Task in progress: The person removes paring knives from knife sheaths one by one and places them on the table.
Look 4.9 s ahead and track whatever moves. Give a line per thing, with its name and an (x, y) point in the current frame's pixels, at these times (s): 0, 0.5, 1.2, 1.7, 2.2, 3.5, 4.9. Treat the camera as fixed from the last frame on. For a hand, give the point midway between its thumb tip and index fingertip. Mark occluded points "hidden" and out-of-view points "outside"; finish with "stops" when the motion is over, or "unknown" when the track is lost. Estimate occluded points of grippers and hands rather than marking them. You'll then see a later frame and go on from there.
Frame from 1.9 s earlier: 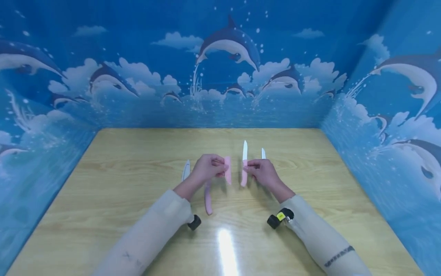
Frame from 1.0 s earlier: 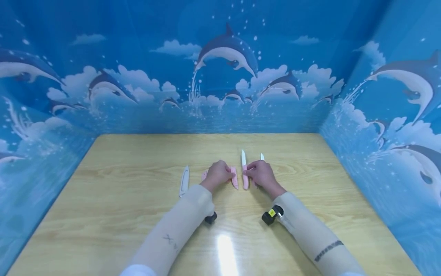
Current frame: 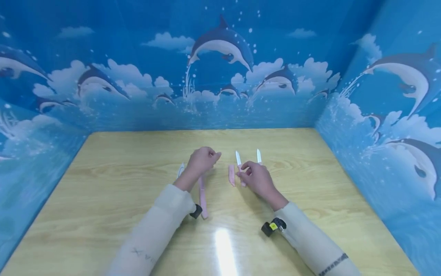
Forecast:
pink-handled paring knife: (203, 196) (203, 196) (204, 196) (207, 191) (212, 197) (219, 183) (218, 187)
pink knife sheath: (202, 182) (202, 182) (207, 181) (207, 172) (202, 177) (198, 185) (201, 189)
left hand: (218, 157) (198, 176) (201, 179) (208, 170) (209, 173) (198, 187) (201, 189)
right hand: (238, 172) (212, 194) (203, 206) (206, 202) (211, 211) (233, 180) (228, 183)

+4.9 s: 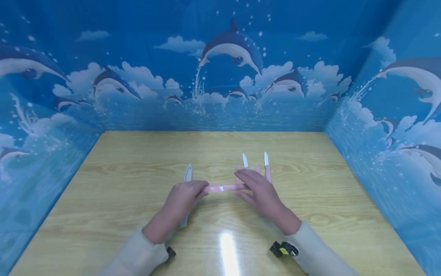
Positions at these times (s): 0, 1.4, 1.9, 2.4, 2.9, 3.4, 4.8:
left hand: (208, 190) (206, 188) (206, 186) (205, 187) (204, 186) (204, 186) (198, 186)

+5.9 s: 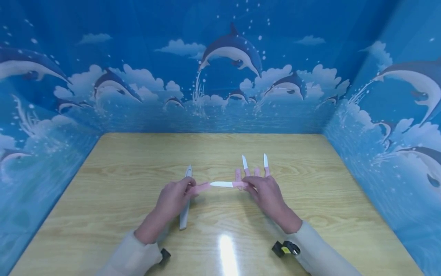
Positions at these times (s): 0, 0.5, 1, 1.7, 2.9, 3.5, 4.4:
pink-handled paring knife: (234, 185) (235, 181) (237, 180) (235, 182) (231, 162) (228, 174) (227, 173)
pink knife sheath: (199, 188) (201, 188) (203, 188) (210, 193) (214, 169) (219, 177) (219, 177)
left hand: (195, 190) (202, 190) (204, 192) (209, 194) (212, 168) (217, 175) (216, 172)
right hand: (242, 186) (243, 184) (241, 188) (232, 192) (230, 171) (227, 177) (225, 175)

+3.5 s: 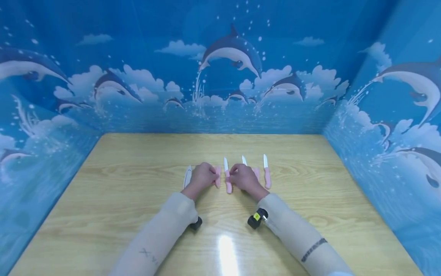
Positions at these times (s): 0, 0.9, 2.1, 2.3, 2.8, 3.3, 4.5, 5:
large white-handled knife: (184, 215) (184, 215) (184, 215) (184, 215) (187, 198) (187, 196) (195, 191) (199, 193)
white knife sheath: (187, 177) (187, 177) (187, 177) (187, 177) (188, 181) (190, 179) (197, 168) (201, 169)
left hand: (217, 176) (216, 173) (182, 174) (182, 177) (184, 183) (187, 187) (200, 175) (206, 174)
right hand: (227, 178) (225, 175) (198, 194) (193, 199) (184, 208) (186, 207) (194, 203) (198, 205)

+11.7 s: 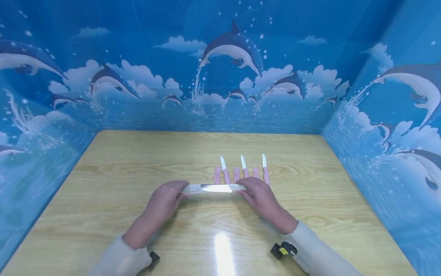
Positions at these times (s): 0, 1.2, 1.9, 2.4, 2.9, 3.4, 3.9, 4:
white knife sheath: (191, 189) (187, 189) (192, 197) (197, 198) (200, 198) (201, 199) (199, 196) (198, 196)
left hand: (187, 191) (184, 192) (194, 192) (197, 195) (199, 197) (198, 195) (197, 192) (197, 190)
right hand: (236, 188) (235, 187) (232, 189) (230, 192) (228, 194) (227, 193) (224, 192) (223, 191)

